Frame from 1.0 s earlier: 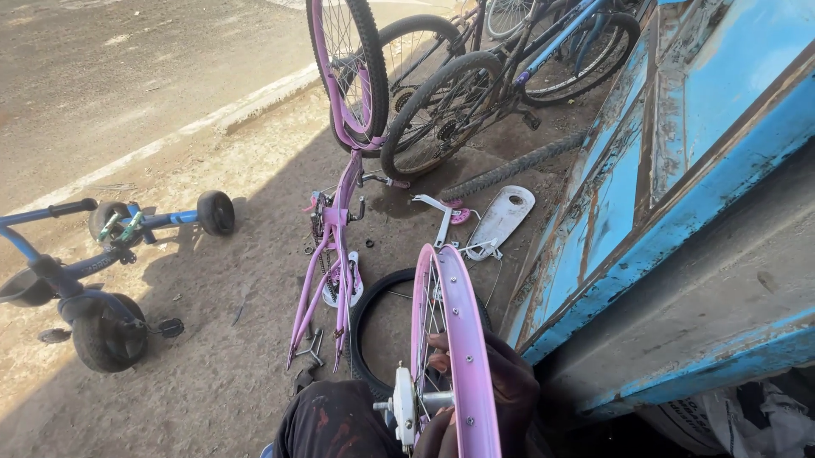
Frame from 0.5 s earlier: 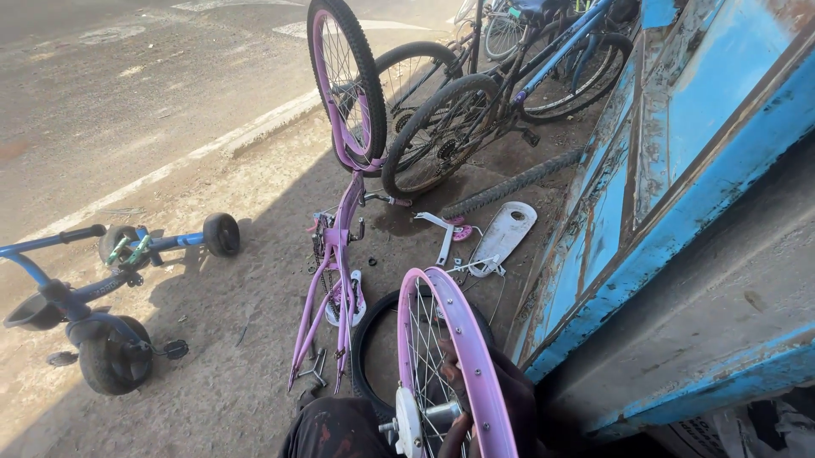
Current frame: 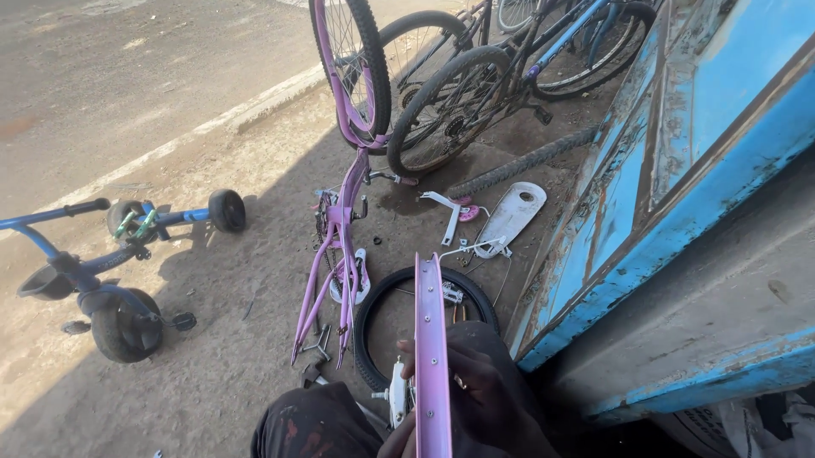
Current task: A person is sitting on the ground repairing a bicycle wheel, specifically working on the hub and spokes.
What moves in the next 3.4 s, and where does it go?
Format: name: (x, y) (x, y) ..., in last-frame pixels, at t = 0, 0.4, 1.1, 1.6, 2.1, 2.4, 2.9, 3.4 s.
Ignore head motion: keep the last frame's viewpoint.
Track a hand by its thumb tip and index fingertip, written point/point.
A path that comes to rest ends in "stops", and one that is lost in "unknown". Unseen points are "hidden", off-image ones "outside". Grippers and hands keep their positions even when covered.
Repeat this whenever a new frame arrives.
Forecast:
pink spoked bicycle wheel: (429, 369) (362, 372) (356, 374) (341, 370) (296, 400) (283, 404) (277, 410) (270, 417)
round metal spoke wrench: (460, 382) (412, 372) (412, 369) (385, 362) (312, 377) (284, 393) (267, 402) (212, 373)
left hand: (419, 443)/(416, 417) outside/(355, 395) outside/(318, 402) outside/(326, 399) outside/(226, 407) outside/(202, 423) outside/(202, 430) outside/(203, 436)
right hand: (424, 379)/(403, 346) (396, 377)/(392, 352) (389, 357)/(381, 358) (373, 351)/(364, 365) (299, 382)/(283, 380) (269, 408)/(254, 407) (250, 412)/(248, 411) (207, 389)/(204, 364)

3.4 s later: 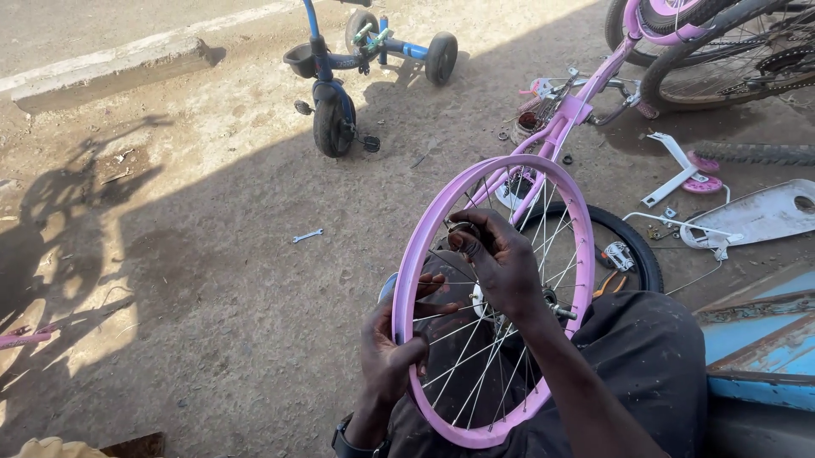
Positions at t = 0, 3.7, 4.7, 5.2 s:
pink spoked bicycle wheel: (494, 300) (590, 310) (595, 284) (559, 281)
round metal spoke wrench: (460, 230) (666, 295) (646, 260) (640, 250)
left hand: (422, 348)/(428, 279) (579, 363)/(572, 329) (624, 312)/(634, 278) (594, 278)/(588, 256)
right hand: (454, 242)/(453, 217) (656, 311)/(657, 306) (632, 233)/(617, 244) (642, 252)/(638, 250)

